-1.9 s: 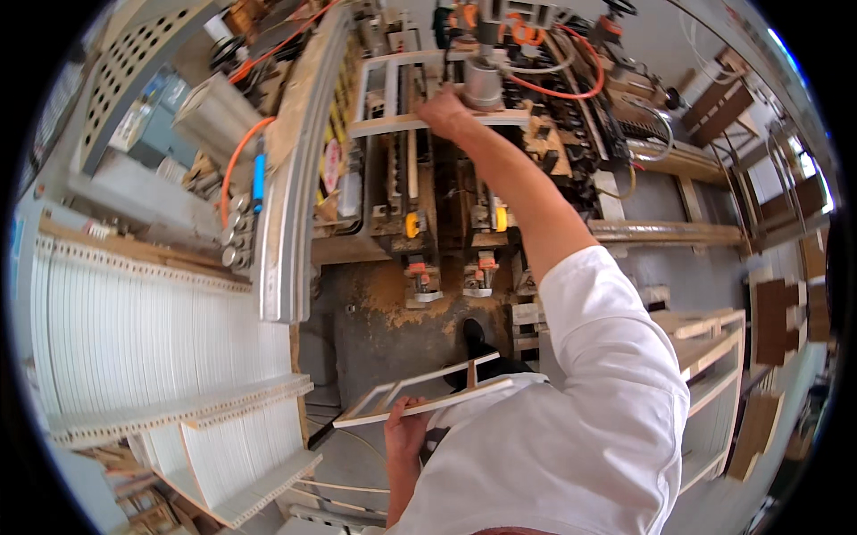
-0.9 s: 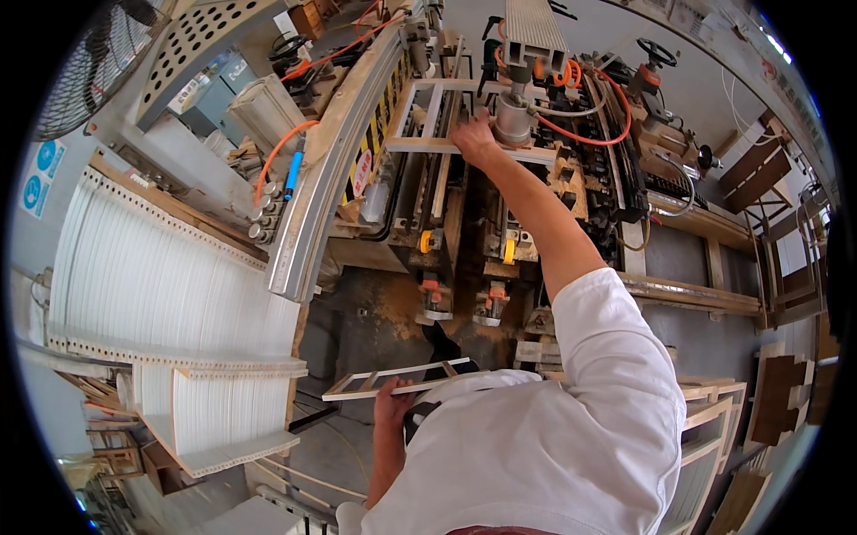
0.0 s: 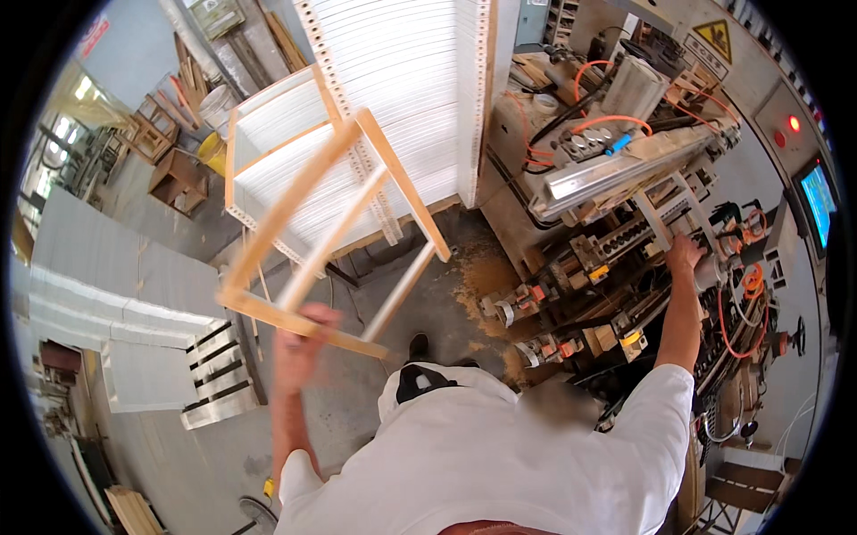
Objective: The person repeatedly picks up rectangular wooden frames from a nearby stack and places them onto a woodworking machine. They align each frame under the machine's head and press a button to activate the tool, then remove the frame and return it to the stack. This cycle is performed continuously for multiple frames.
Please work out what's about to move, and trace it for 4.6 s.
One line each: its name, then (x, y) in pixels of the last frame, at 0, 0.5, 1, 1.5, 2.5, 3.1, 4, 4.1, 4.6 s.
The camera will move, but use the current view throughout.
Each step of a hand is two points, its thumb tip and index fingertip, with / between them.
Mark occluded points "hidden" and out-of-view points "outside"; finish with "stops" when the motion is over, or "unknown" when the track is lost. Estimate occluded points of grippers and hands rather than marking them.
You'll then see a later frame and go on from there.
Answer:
wooden frame with crossbars: (335, 241) (237, 154) (294, 142) (276, 142) (290, 146) stops
wooden frame with crossbars: (696, 227) (688, 243) stops
wooden frame with crossbars: outside outside outside outside outside (628, 366) (636, 277) stops
left hand: (331, 331)/(330, 319) (169, 170)/(179, 161) (243, 123)/(241, 124) (290, 150)/(296, 130) (495, 496)/(515, 485) (583, 339)/(592, 348) (592, 259)/(602, 266) stops
right hand: (676, 251)/(680, 241) (627, 223)/(641, 212) (508, 335)/(519, 329) (481, 371)/(491, 367) outside (563, 426)/(584, 418) (600, 328)/(614, 317) stops

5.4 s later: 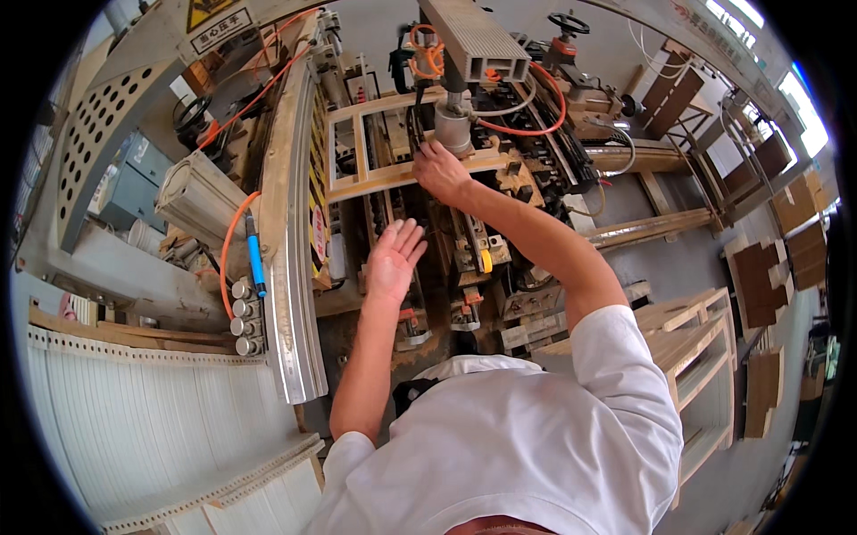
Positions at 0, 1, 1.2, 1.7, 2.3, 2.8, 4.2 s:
wooden frame with crossbars: (406, 147) (412, 196) (428, 242) (443, 360) (430, 414) (428, 396) outside
left hand: (390, 227)/(403, 220) (400, 235)/(413, 232) (425, 295)/(439, 287) (446, 418)/(459, 409) (407, 425)/(411, 424) (420, 401)/(422, 405) outside
right hand: (430, 177)/(425, 170) (424, 172)/(421, 168) (425, 174)/(422, 169) (422, 169)/(418, 164) (413, 170)/(411, 165) (410, 169)/(405, 164) (422, 156)/(420, 152)

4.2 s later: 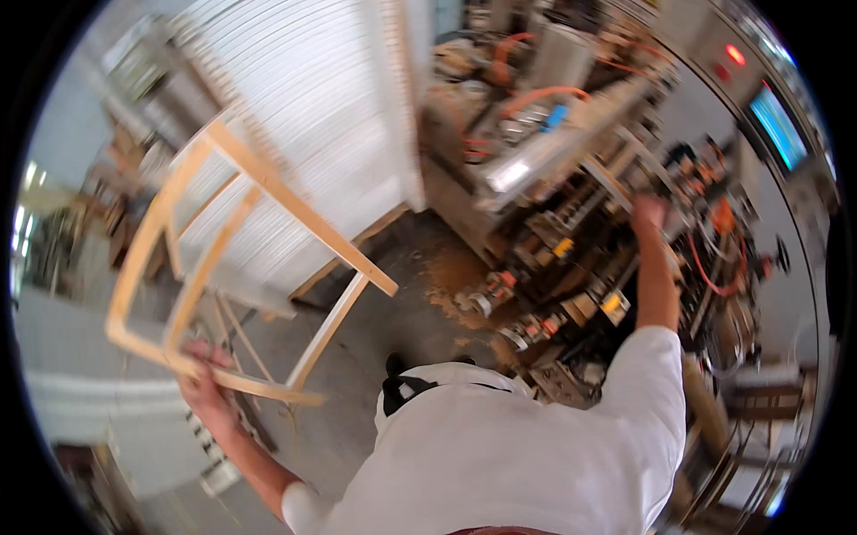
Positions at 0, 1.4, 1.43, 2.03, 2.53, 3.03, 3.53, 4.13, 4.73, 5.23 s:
wooden frame with crossbars: (241, 267) (211, 191) (210, 192) (210, 199) stops
wooden frame with crossbars: outside outside outside outside (627, 530) (568, 365) (560, 333) (612, 255) (593, 243) (595, 236)
left hand: (199, 363)/(201, 344) (210, 206)/(212, 194) (208, 202)/(208, 187) (501, 402)/(512, 390) (558, 463)/(569, 451) (523, 369)/(539, 366) (511, 322)/(524, 326) (567, 245)/(579, 244) (550, 234)/(561, 233) (548, 235)/(561, 234)
right hand: (639, 210)/(640, 208) (511, 362)/(517, 354) (515, 368)/(522, 359) outside (599, 524)/(613, 523) (510, 417)/(526, 390) (516, 406)/(532, 383) (587, 316)/(600, 304) (575, 299)/(585, 286) (572, 297)/(582, 284)

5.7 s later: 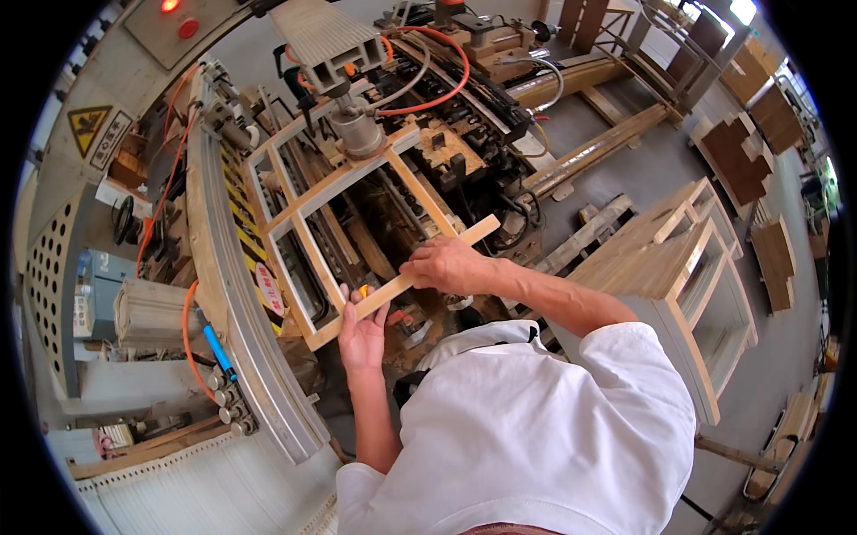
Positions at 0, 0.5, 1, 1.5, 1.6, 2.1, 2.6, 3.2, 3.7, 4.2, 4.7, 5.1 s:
wooden frame with crossbars: (321, 160) (321, 160) (327, 165) (348, 206) (361, 229) (413, 316) (443, 395) (436, 395) (435, 391) (402, 450) outside outside
wooden frame with crossbars: (359, 241) (320, 160) (322, 149) (325, 159) (321, 153) (313, 159) (322, 157) (317, 161) (313, 160) (315, 157) (310, 153) (325, 152)
left hand: (347, 306)/(346, 284) (311, 245)/(325, 233) (309, 208)/(334, 193) (336, 250)/(349, 237) (356, 272)/(369, 259) (437, 380)/(444, 361) (438, 437)/(441, 429) (431, 406)/(436, 409) (433, 395)/(436, 397) (447, 451)/(439, 447) outside outside
right hand: (420, 285)/(409, 270) (364, 195)/(358, 189) (342, 191)/(342, 189) (344, 192)/(341, 190) (346, 191)/(342, 189) (343, 184)/(342, 184) (342, 180)/(335, 175) (340, 185)/(329, 179) (338, 176)/(329, 178) (343, 171)/(337, 168) (324, 184)/(317, 168) (365, 364)/(355, 356)

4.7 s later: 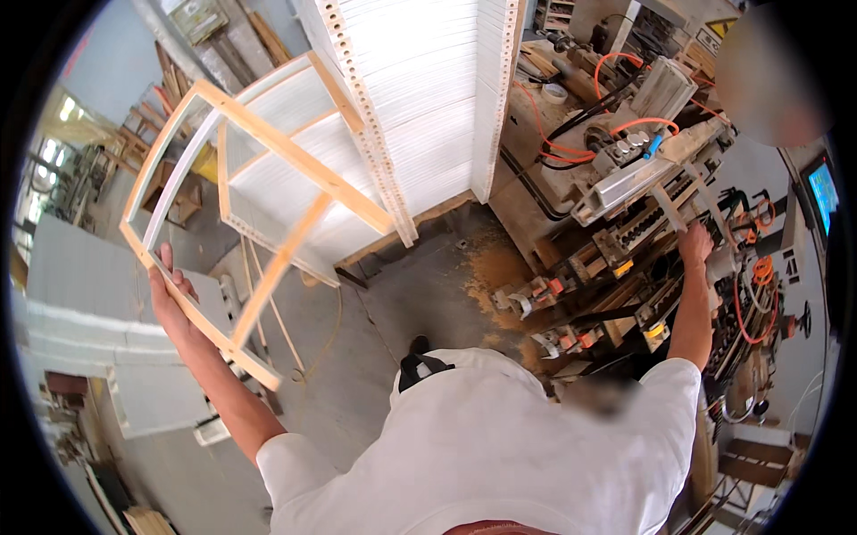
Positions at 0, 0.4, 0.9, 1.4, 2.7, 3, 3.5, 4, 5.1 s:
wooden frame with crossbars: (241, 221) (276, 145) (287, 139) stops
wooden frame with crossbars: outside outside outside outside (661, 357) (650, 306) (654, 272) stops
left hand: (156, 267)/(166, 246) (212, 136)/(223, 139) (272, 157)/(273, 149) (361, 185)/(360, 156) (620, 333)/(629, 338) (608, 278)/(615, 283) (613, 250)/(619, 254) stops
right hand: (683, 231)/(693, 226) (577, 261)/(585, 253) (541, 343)/(547, 338) (595, 457)/(615, 455) (609, 418)/(632, 409) (619, 362)/(633, 352) (627, 326)/(640, 315) (623, 326)/(635, 315) (635, 326)/(646, 314)

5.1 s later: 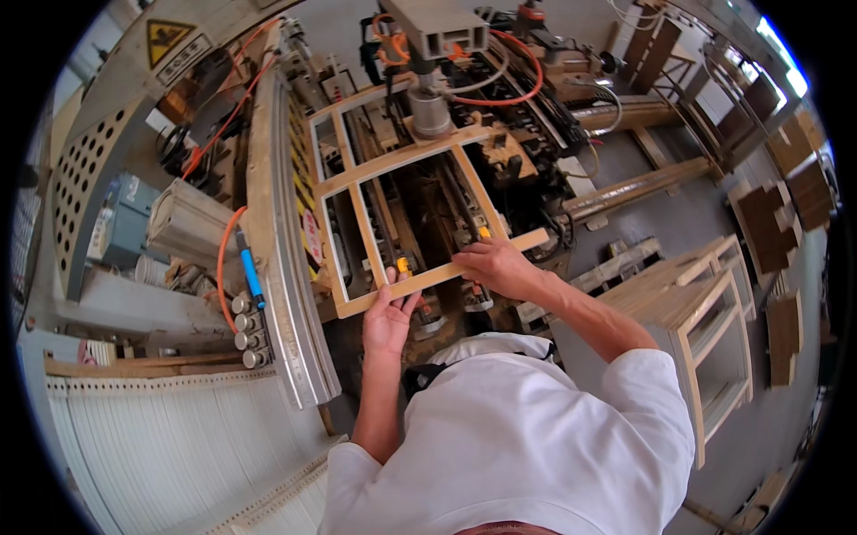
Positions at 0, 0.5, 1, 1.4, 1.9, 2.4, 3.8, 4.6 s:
wooden frame with crossbars: (386, 127) (386, 127) (386, 127) (378, 137) (426, 237) (445, 340) (420, 403) outside
wooden frame with crossbars: (408, 225) (391, 163) (381, 124) (372, 124) (377, 124) (384, 130) (375, 131) (371, 137)
left hand: (383, 287)/(387, 270) (361, 228)/(371, 220) (389, 187)/(406, 188) (360, 180)/(379, 169) (436, 288)/(447, 279) (454, 403)/(462, 395) (432, 382)/(437, 377) outside
right hand: (470, 277)/(460, 260) (441, 206)/(432, 198) (411, 151)/(410, 148) (406, 158)/(402, 152) (407, 158)/(404, 156) (407, 158)/(404, 156) (400, 147)/(378, 138) (399, 142)/(382, 127)

